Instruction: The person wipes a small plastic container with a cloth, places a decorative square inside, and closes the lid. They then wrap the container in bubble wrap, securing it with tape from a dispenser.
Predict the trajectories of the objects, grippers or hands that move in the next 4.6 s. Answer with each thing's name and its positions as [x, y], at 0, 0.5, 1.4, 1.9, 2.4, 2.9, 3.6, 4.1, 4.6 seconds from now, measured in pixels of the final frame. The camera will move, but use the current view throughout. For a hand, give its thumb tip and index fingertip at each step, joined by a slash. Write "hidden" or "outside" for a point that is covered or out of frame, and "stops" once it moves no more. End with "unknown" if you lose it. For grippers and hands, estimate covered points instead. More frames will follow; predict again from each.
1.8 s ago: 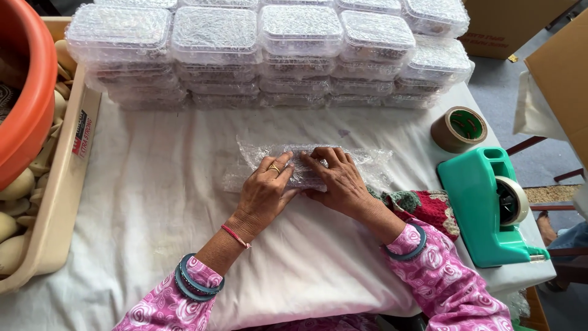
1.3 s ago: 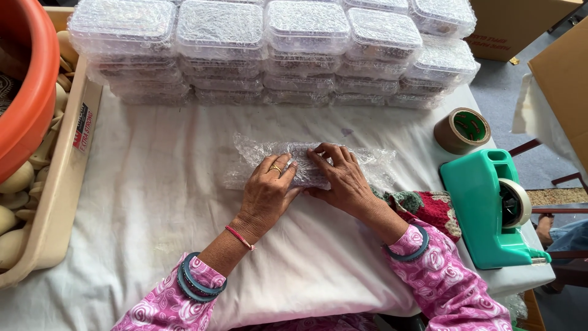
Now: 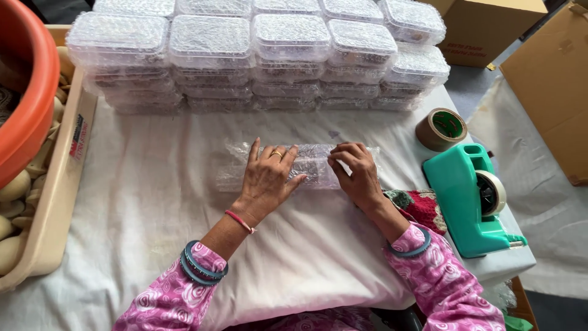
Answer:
left hand: [306, 178]/[292, 154] [285, 157]/[290, 152] [292, 145]/[291, 144] [294, 157]/[292, 154] [289, 165]/[293, 160] [290, 165]/[292, 161] [291, 168]/[292, 162] [295, 170]/[292, 164] [305, 190]/[296, 174]
right hand: [329, 163]/[330, 154] [330, 172]/[334, 146] [313, 162]/[317, 154] [311, 158]/[317, 156] [319, 161]/[317, 154] [317, 157]/[324, 154] [322, 155]/[321, 150] [334, 171]/[328, 166] [329, 179]/[326, 168]

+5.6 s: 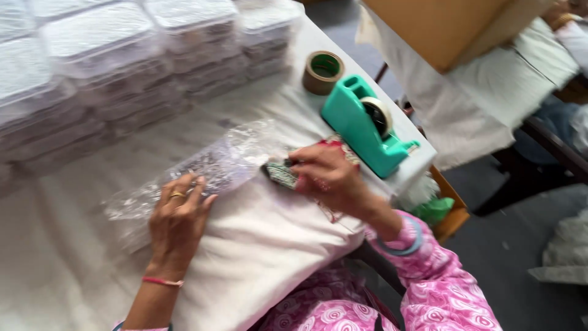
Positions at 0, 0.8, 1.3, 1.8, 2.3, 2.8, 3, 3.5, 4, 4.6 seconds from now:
small clear plastic container: [208, 171] [207, 170] [206, 169] [204, 174] [207, 178] [209, 174] [210, 173] [205, 177] [178, 190] [178, 187]
strip of clear tape: hidden [403, 137] [427, 156] [420, 164] [264, 165] [219, 167] [219, 168] hidden hidden hidden
left hand: [215, 200]/[204, 180] [213, 197]/[201, 177] [212, 198]/[200, 179] [209, 200]/[197, 179] [216, 199]/[202, 179] [213, 196]/[200, 176] [214, 196]/[200, 176] [214, 199]/[199, 180] [108, 195]/[74, 192] [133, 203]/[106, 184]
right hand: [304, 180]/[298, 162] [410, 139]/[405, 140] [430, 156]/[427, 161] [423, 164]/[422, 166] [270, 167]/[274, 169] [218, 165]/[232, 163] [218, 168]/[234, 159] [243, 147]/[263, 146] [166, 182]/[156, 161] [164, 191]/[158, 178]

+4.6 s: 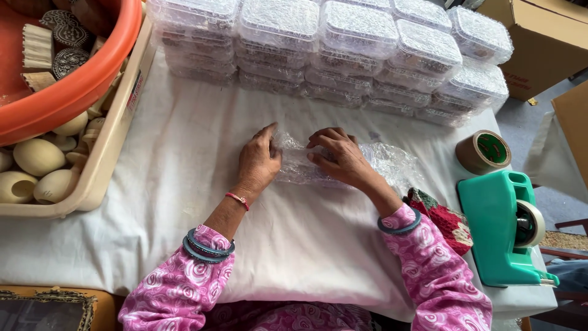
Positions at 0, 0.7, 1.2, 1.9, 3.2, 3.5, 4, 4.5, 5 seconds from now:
small clear plastic container: [318, 162] [319, 163] [317, 163] [322, 162] [343, 163] [353, 166] [354, 168] [346, 167] [344, 168]
bubble wrap sheet: [340, 163] [344, 164] [341, 164] [346, 164] [360, 166] [367, 168] [369, 170] [361, 169] [359, 170]
left hand: [280, 150]/[276, 126] [302, 171]/[298, 164] [295, 158]/[275, 121] [292, 148]/[280, 148] [309, 137]/[305, 123] [329, 140]/[323, 123] [343, 143]/[327, 127] [315, 155]/[313, 138] [319, 151]/[314, 154]
right hand: [313, 157]/[311, 146] [310, 166]/[308, 148] [310, 171]/[313, 166] [310, 170]/[309, 155] [326, 180]/[332, 143] [326, 180]/[336, 142] [336, 159]/[341, 145] [337, 159]/[344, 156] [336, 161]/[343, 158]

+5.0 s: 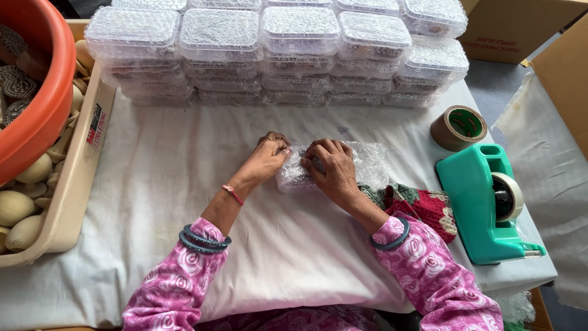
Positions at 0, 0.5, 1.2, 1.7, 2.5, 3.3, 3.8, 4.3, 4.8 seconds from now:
bubble wrap sheet: [331, 165] [331, 164] [329, 166] [328, 165] [328, 162] [323, 163] stops
left hand: [290, 153]/[286, 156] [291, 163]/[293, 153] [292, 171]/[291, 156] [295, 173]/[293, 157] stops
right hand: [303, 161]/[310, 156] [308, 163]/[298, 151] [315, 179]/[301, 165] [306, 175]/[305, 168] [535, 210]/[538, 203] [345, 154]/[339, 131] [355, 183]/[346, 158] [350, 169]/[347, 166] [352, 167]/[348, 162]

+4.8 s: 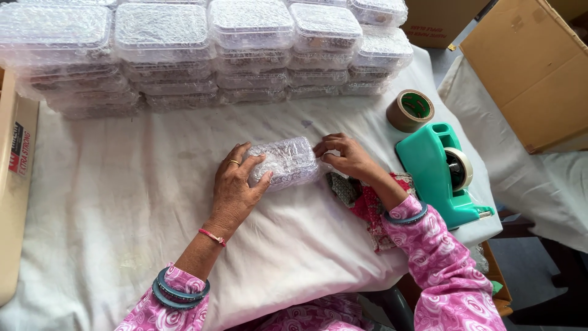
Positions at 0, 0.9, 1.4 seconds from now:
right hand: [322, 160]/[317, 156] [329, 147]/[334, 142] [317, 145]/[317, 141]

